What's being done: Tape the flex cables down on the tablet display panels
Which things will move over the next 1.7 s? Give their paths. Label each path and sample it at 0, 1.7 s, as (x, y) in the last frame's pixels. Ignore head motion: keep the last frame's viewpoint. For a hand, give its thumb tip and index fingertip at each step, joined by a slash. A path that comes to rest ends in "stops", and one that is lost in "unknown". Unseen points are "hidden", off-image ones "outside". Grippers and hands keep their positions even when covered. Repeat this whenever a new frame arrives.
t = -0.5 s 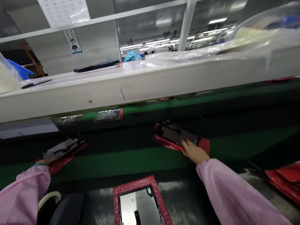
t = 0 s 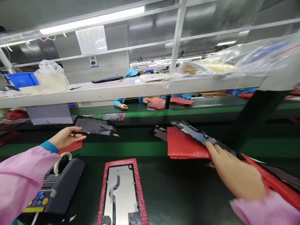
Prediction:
red bubble-wrap sleeve: (190, 145) (202, 219)
tablet display panel: (96, 127) (225, 216)
tablet display panel: (161, 133) (168, 137)
left hand: (81, 132)/(79, 131) (168, 154)/(166, 149)
right hand: (224, 160)/(209, 145) outside

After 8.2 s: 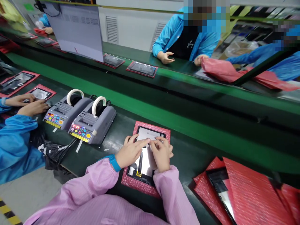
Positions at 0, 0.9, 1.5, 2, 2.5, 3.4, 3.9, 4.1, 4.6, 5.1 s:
tablet display panel: (147, 155) (155, 136) (123, 87) stops
red bubble-wrap sleeve: (146, 159) (154, 141) (119, 91) stops
tablet display panel: (223, 194) (223, 194) (223, 194) (223, 194) outside (154, 155) (154, 155) (154, 155) (154, 156) (163, 154)
red bubble-wrap sleeve: (255, 197) (255, 197) outside (217, 196) (156, 165) (153, 166) stops
left hand: (140, 149)/(150, 140) (138, 150)/(139, 137) (138, 149)/(134, 133) (184, 176)/(170, 146) (142, 154)/(137, 134) (135, 168)/(148, 168) (134, 157)/(145, 152) (140, 160)/(147, 151) (137, 174)/(139, 158) (136, 174)/(135, 155)
right hand: (151, 140)/(150, 144) (166, 128)/(164, 131) (212, 193)/(229, 187) (189, 219)/(187, 202) outside/(256, 213) (167, 170)/(162, 162) (150, 144)/(151, 148) (148, 143)/(153, 144) (169, 162)/(172, 165) (176, 159)/(174, 155)

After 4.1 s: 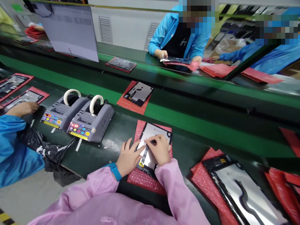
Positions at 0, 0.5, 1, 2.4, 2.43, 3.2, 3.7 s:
tablet display panel: (153, 149) (153, 151) (161, 148) (152, 153) (152, 153) (152, 153) (163, 101)
red bubble-wrap sleeve: (150, 158) (150, 158) (150, 158) (150, 158) (150, 158) (150, 158) (164, 115)
left hand: (139, 155)/(146, 146) (137, 169)/(138, 153) (136, 169)/(134, 150) (144, 154)/(147, 155) (144, 152)/(147, 152) (148, 150)/(152, 141) (137, 132)/(136, 124)
right hand: (146, 138)/(151, 139) (167, 155)/(170, 158) (173, 151)/(171, 149) (153, 153)/(153, 155) (155, 150)/(155, 152) (168, 147)/(173, 149) (182, 96)/(183, 96)

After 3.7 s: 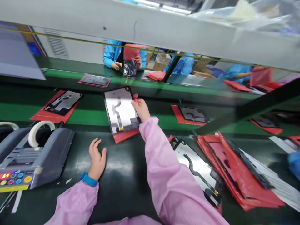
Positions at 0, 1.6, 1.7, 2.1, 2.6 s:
red bubble-wrap sleeve: hidden (208, 181) (208, 181) (187, 176) (176, 140)
tablet display panel: (197, 170) (186, 196) (183, 199) (113, 167) (98, 176)
tablet display panel: (122, 109) (103, 106) stops
red bubble-wrap sleeve: (127, 122) (104, 108) stops
left hand: (103, 148)/(100, 140) (149, 153)/(170, 171) (146, 154)/(165, 172) (102, 183)/(100, 157) (83, 173)/(83, 165)
right hand: (132, 103)/(134, 103) outside outside (180, 177)/(175, 170) (178, 166)/(173, 153)

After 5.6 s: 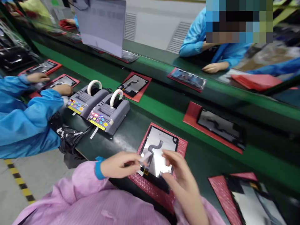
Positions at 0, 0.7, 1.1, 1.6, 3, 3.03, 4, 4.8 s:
tablet display panel: (221, 127) (221, 127) (221, 127) (221, 127) (221, 127) (221, 127) (167, 104) (167, 177)
red bubble-wrap sleeve: (212, 127) (212, 127) (212, 127) (212, 127) (212, 127) (212, 127) (159, 102) (159, 159)
left hand: (135, 167)/(136, 169) (138, 159)/(151, 154) (138, 159)/(150, 151) (145, 148)/(153, 140) (162, 149)/(166, 141) (163, 149)/(166, 141) (155, 128)/(155, 122) (149, 148)/(149, 145)
right hand: (157, 167)/(155, 160) (150, 143)/(150, 146) (157, 137)/(163, 134) (164, 145)/(163, 148) (243, 120)/(262, 121) (243, 120)/(262, 121) (169, 123)/(166, 121) (185, 177)/(183, 172)

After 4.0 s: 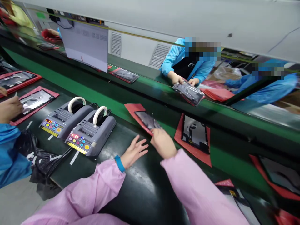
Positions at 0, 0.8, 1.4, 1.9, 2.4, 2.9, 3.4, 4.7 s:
tablet display panel: (149, 121) (155, 200) (140, 185) (141, 182) stops
red bubble-wrap sleeve: (142, 119) (146, 179) (140, 187) stops
left hand: (140, 145)/(141, 137) (136, 167)/(136, 162) (108, 182)/(108, 168) (49, 144)/(52, 150) (103, 193)/(103, 196) (136, 209)/(136, 213) (129, 208)/(135, 203) (126, 181)/(138, 179)
right hand: (154, 137)/(151, 135) (172, 196)/(170, 189) (156, 188)/(158, 182) (165, 191)/(166, 190) (148, 199)/(147, 190) (143, 197)/(143, 191) (135, 174)/(136, 177) (144, 178)/(144, 179)

